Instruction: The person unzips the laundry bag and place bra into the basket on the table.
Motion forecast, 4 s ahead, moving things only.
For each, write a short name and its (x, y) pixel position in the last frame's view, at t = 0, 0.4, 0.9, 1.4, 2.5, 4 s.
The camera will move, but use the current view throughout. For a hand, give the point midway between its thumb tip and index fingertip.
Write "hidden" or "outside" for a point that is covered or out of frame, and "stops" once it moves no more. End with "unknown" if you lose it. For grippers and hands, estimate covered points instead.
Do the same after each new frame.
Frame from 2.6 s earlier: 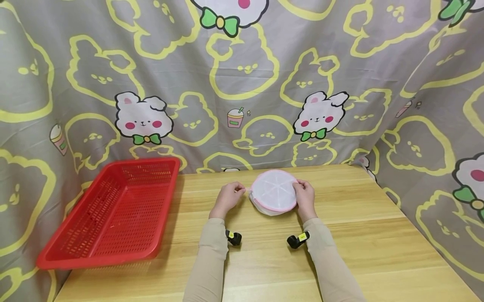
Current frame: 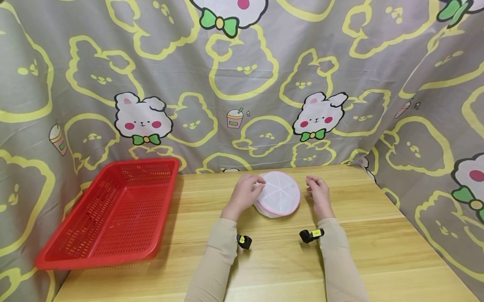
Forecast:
round white mesh laundry bag with pink trim: (276, 194) (276, 194) (275, 194) (274, 193) (269, 192) (265, 192)
left hand: (265, 185) (277, 193) (285, 202) (283, 202) (279, 200) (280, 208)
right hand: (308, 179) (304, 184) (303, 186) (298, 185) (291, 188) (288, 187)

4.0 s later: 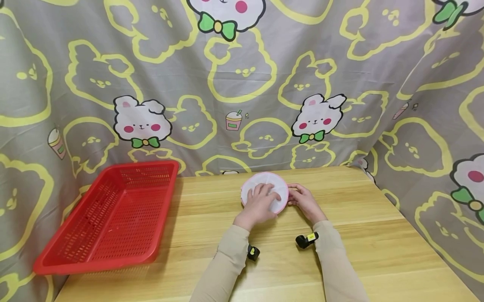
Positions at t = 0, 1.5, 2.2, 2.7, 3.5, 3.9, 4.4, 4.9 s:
left hand: (279, 210) (278, 214) (278, 213) (278, 211) (274, 202) (272, 197) (270, 191) (263, 184)

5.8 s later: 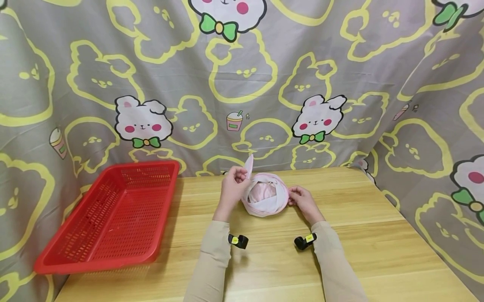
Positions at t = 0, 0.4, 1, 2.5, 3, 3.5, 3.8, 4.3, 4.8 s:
round white mesh laundry bag with pink trim: (264, 194) (262, 193) (260, 192) (255, 192) stops
left hand: (248, 178) (242, 175) (230, 173) (208, 178) (204, 186) (201, 191) (201, 192) (197, 190) (199, 185)

